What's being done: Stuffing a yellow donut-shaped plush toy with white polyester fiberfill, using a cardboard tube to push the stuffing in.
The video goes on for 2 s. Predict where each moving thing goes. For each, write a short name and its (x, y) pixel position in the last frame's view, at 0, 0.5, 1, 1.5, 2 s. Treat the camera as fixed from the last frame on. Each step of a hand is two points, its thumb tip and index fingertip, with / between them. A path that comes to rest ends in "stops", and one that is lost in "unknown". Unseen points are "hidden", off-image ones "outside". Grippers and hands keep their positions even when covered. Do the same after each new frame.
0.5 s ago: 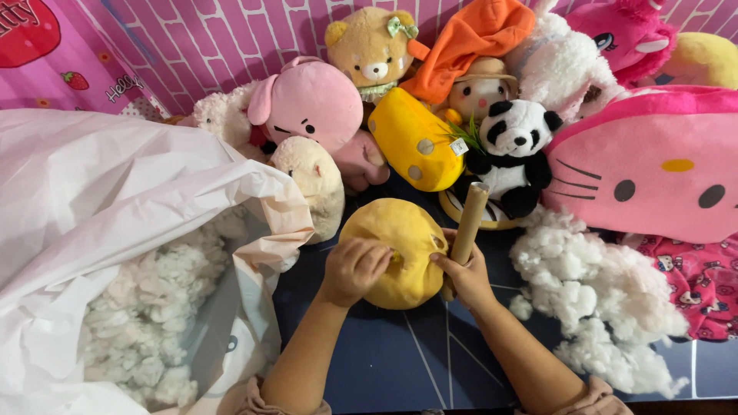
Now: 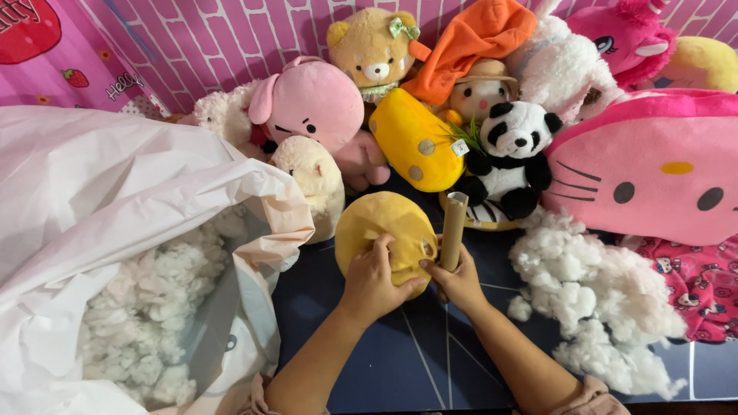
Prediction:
yellow donut plush: (386, 243) (380, 265) (367, 247) (367, 253) (364, 279)
cardboard tube: (451, 244) (449, 244) (453, 246) (449, 261) (435, 262)
left hand: (427, 281)/(391, 240) (371, 263)/(358, 217) (357, 252)/(335, 205) (358, 261)/(341, 209) (349, 260)/(342, 222)
right hand: (420, 265)/(435, 240) (420, 268)/(428, 239) (469, 266)/(465, 244) (464, 276)/(459, 256) (448, 277)/(438, 252)

